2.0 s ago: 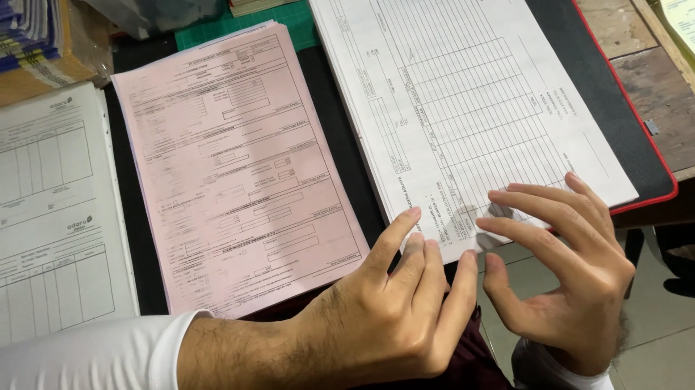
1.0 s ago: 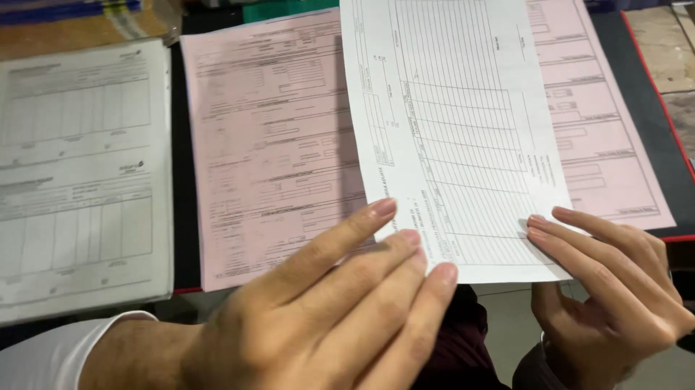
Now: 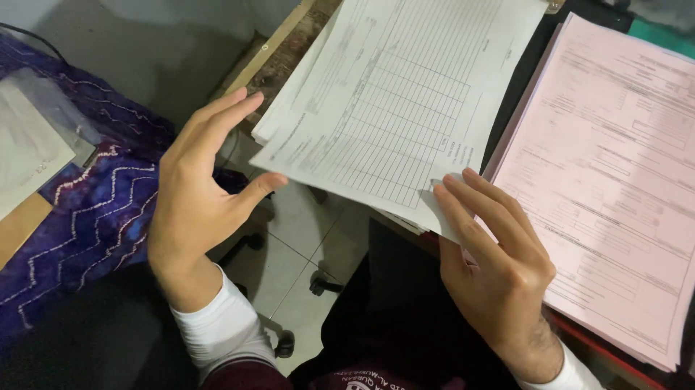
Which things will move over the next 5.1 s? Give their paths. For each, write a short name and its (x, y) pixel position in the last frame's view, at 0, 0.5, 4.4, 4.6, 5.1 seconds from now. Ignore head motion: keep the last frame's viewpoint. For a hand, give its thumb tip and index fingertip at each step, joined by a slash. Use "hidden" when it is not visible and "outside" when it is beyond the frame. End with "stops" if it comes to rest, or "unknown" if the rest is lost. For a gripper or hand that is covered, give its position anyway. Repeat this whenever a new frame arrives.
white ruled table form: (410, 97) (407, 89) (372, 60) stops
left hand: (289, 179)/(255, 99) (283, 147)/(277, 108) outside outside outside
right hand: (448, 203)/(437, 193) (403, 211)/(403, 180) outside outside outside

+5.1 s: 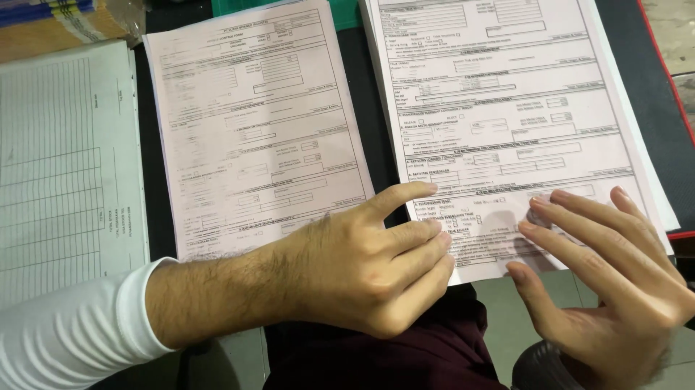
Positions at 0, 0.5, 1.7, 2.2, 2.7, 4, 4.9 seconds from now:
pink form with boxed sections: (510, 114) (479, 122) (38, 239) (173, 186) (169, 192) outside outside
white ruled table form: (655, 190) (655, 190) (655, 190) (655, 190) (655, 190) (508, 111) (154, 210)
left hand: (457, 257)/(426, 260) (429, 248)/(381, 279) (141, 287)/(77, 212) (155, 32)/(132, 48) (153, 28)/(138, 23) (178, 25)/(147, 6) (59, 310)/(36, 341)
right hand: (508, 247)/(521, 230) (496, 270)/(507, 250) (262, 283)/(243, 288) (253, 322)/(245, 284) (265, 326)/(254, 276) (547, 247)/(517, 192) (397, 309)/(335, 307)

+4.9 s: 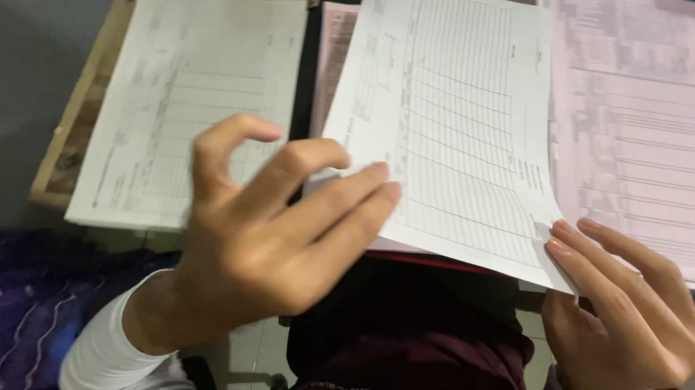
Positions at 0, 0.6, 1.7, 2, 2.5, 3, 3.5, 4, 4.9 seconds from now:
white ruled table form: (451, 130) (201, 130) (148, 120) (148, 120) (192, 116) (194, 121) (201, 122) (217, 116) (217, 116)
left hand: (401, 173)/(389, 189) (97, 226)/(123, 197) (108, 218)/(80, 185) (81, 228)/(42, 165) (41, 110)/(82, 67) (41, 119)/(86, 74) (137, 144)/(99, 75) (144, 153)/(127, 96) (260, 231)/(226, 175)
right hand: (593, 263)/(555, 244) (307, 208)/(273, 209) (255, 224)/(256, 151) (302, 162)/(271, 112) (400, 88)/(386, 86) (298, 14)/(268, 34) (268, 13)/(249, 34) (240, 182)/(198, 132) (173, 161)/(155, 131)

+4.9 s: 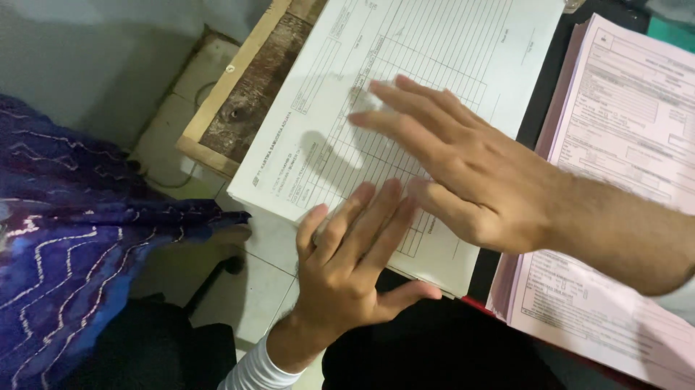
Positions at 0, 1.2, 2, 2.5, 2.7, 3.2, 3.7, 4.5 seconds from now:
left hand: (443, 292)/(412, 201) (411, 274)/(390, 223) (460, 236)/(402, 103) (450, 260)/(417, 151) (447, 265)/(415, 156) (454, 265)/(422, 158) (464, 264)/(448, 155) outside
right hand: (409, 188)/(356, 121) (440, 174)/(411, 37) (451, 231)/(407, 31) (455, 194)/(415, 6) (418, 171)/(408, 3) (361, 31)/outside outside/(637, 301) outside

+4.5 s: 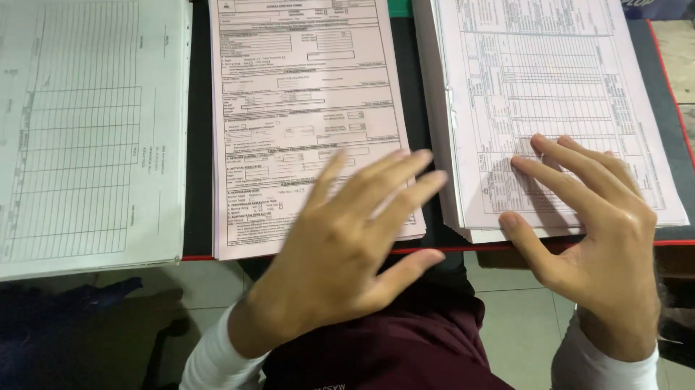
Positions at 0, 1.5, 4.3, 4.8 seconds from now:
pink form with dense grid: (554, 92) (276, 129) (317, 133) (301, 137)
white two-part form with round logo: hidden (453, 70) (586, 83) (574, 87)
left hand: (441, 258)/(439, 175) (216, 250)/(239, 231) (262, 9)/outside (416, 58)/outside
right hand: (503, 208)/(516, 161) (351, 223)/(322, 218) (538, 186)/(551, 155) (604, 247)/(579, 178)

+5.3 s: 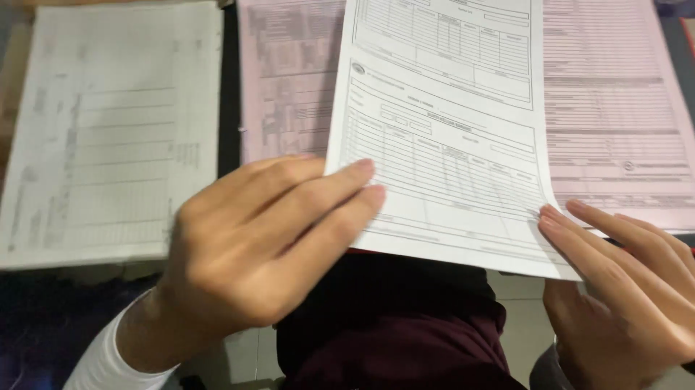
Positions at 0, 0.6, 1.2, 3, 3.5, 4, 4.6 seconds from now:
white two-part form with round logo: (445, 97) (107, 160) (74, 145) (175, 156) stops
pink checklist form: (614, 97) (614, 97) (614, 97) (614, 97) (536, 128) (443, 149) (418, 72)
left hand: (378, 197)/(375, 193) (23, 276)/(31, 260) (54, 294)/(3, 252) (476, 219)/(485, 183) (473, 205)/(470, 186) (365, 231)/(373, 211) (358, 237)/(342, 173)
right hand: (592, 269)/(546, 224) (269, 197)/(230, 212) (250, 219)/(203, 216) unknown

